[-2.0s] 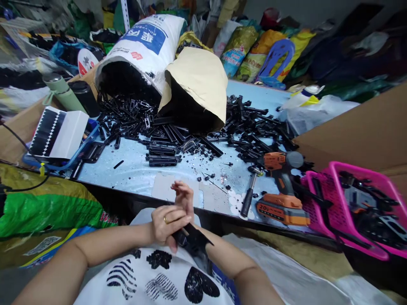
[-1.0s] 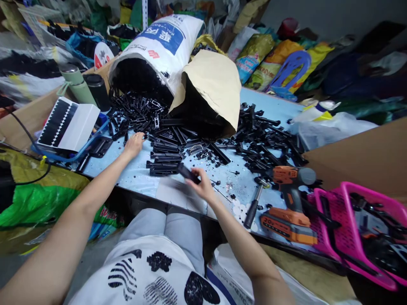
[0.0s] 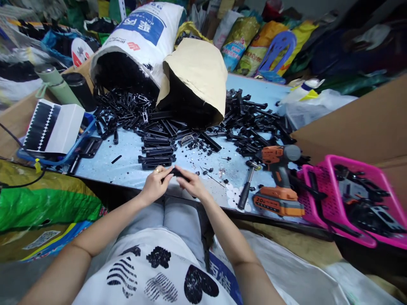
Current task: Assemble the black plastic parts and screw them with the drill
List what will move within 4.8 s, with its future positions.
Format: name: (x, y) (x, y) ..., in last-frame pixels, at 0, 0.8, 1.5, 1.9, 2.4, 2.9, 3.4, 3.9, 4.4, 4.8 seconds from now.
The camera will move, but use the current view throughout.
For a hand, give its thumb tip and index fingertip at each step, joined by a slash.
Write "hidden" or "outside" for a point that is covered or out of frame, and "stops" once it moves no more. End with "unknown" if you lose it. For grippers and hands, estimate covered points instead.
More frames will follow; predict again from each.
black plastic stand base: (179, 174) (181, 172) (177, 183) (172, 180) (167, 180) (166, 182) (170, 180) (179, 182) stops
left hand: (172, 174)/(175, 167) (173, 174)/(181, 162) (168, 182)/(176, 171) (168, 181)/(175, 176) (181, 187)/(184, 179) (183, 196)/(182, 182) (191, 193)/(188, 181) (200, 148)/(201, 147) (195, 151)/(196, 151) (184, 157)/(184, 158)
right hand: (176, 180)/(173, 166) (181, 177)/(181, 161) (223, 138)/(224, 132) (231, 134)/(229, 132) (189, 197)/(191, 193) (188, 194)/(191, 191) (192, 194)/(196, 191) (215, 158)/(215, 156) (216, 164)/(214, 160) (195, 178)/(194, 181)

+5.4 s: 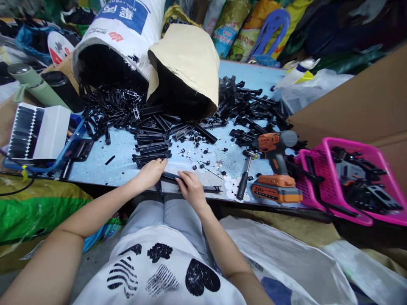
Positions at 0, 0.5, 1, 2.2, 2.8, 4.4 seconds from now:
black plastic stand base: (174, 178) (173, 177) (177, 180) (146, 171) (141, 167) (141, 167)
black plastic stand arm: (205, 189) (205, 189) (189, 190) hidden hidden hidden
black plastic stand base: hidden hidden hidden hidden (159, 119) (175, 179)
left hand: (161, 170)/(166, 165) (163, 184)/(161, 187) (174, 187)/(175, 176) (158, 173)/(154, 156) (140, 123)/(136, 123) (122, 134)/(120, 130)
right hand: (178, 179)/(175, 171) (161, 180)/(157, 171) (184, 192)/(190, 173) (153, 147)/(157, 137) (163, 123)/(166, 116) (172, 182)/(173, 172)

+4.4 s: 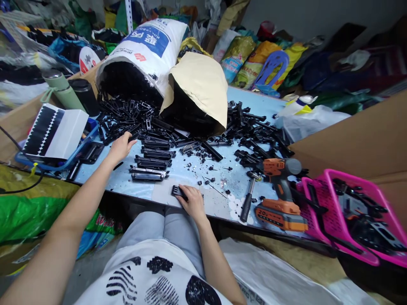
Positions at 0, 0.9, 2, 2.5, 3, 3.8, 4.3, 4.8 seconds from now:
black plastic stand base: (181, 192) (187, 190) (190, 200) (179, 196) stops
black plastic stand arm: hidden hidden hidden hidden hidden (200, 213) (197, 210) (196, 206)
left hand: (135, 141)/(133, 137) (176, 192)/(181, 182) (176, 201)/(187, 193) (171, 196)/(182, 191) (179, 200)/(183, 192) (184, 200)/(189, 191) (190, 217)/(188, 195) (188, 210)/(185, 196)
right hand: (178, 195)/(179, 185) (184, 193)/(181, 178) (234, 150)/(237, 145) (244, 152)/(247, 153) unknown

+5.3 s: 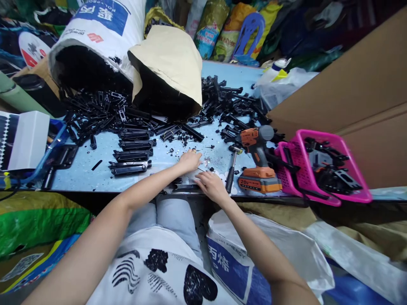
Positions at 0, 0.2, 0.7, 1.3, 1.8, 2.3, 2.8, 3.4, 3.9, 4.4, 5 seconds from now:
orange and grey cordless drill: (258, 158) (258, 158) (258, 158) (258, 158) (258, 158) (258, 158) (258, 158) (258, 158) hidden hidden (135, 118)
black plastic stand base: (170, 181) (170, 181) (170, 181) (166, 180) (170, 183) (177, 204) (168, 242) (127, 180) (127, 184) stops
left hand: (199, 161)/(198, 158) (195, 159)/(195, 158) (150, 173)/(149, 170) (157, 181)/(158, 172) (177, 191)/(174, 179) (168, 197)/(160, 197) (142, 239)/(157, 237) (145, 168)/(137, 152) (154, 151)/(147, 139) stops
right hand: (196, 181)/(196, 178) (207, 163)/(205, 162) (190, 161)/(188, 158) (184, 183)/(179, 179) (182, 190)/(179, 178) (185, 216)/(196, 203) (178, 232)/(158, 221) (246, 151)/(264, 146) unknown

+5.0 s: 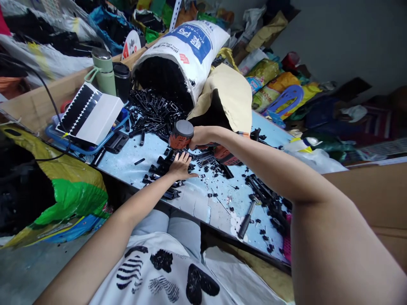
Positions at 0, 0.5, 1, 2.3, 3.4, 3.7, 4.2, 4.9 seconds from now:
orange and grey cordless drill: (202, 142) (195, 154) (184, 164) hidden hidden (226, 185) (225, 195) (290, 226)
left hand: (199, 174)/(191, 157) (189, 196)/(182, 173) (188, 197)/(183, 174) (174, 198)/(174, 176) (172, 195)/(174, 178) (171, 195)/(175, 179) (170, 196)/(173, 183) (179, 195)/(176, 191)
right hand: (191, 151)/(193, 149) (184, 162)/(183, 157) (169, 173)/(170, 168) unknown

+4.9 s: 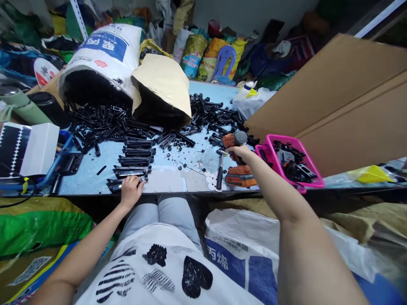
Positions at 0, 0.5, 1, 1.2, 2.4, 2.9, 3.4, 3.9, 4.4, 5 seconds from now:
black plastic stand base: (126, 185) (128, 181) (127, 182) (132, 180) (148, 178) (156, 192) (149, 174) stops
left hand: (144, 181)/(143, 180) (143, 183)/(146, 181) (136, 185)/(134, 182) (135, 183)/(134, 180) (141, 177)/(146, 182) (156, 198)/(158, 195) (153, 179)/(147, 165) (151, 180)/(145, 163) stops
right hand: (225, 151)/(228, 150) (228, 152)/(236, 155) (232, 157)/(240, 158) (231, 156)/(240, 154) (160, 183)/(159, 186) (172, 174)/(177, 167) (156, 172)/(159, 172) (153, 172)/(157, 171) (155, 164)/(156, 174) (154, 170)/(155, 173)

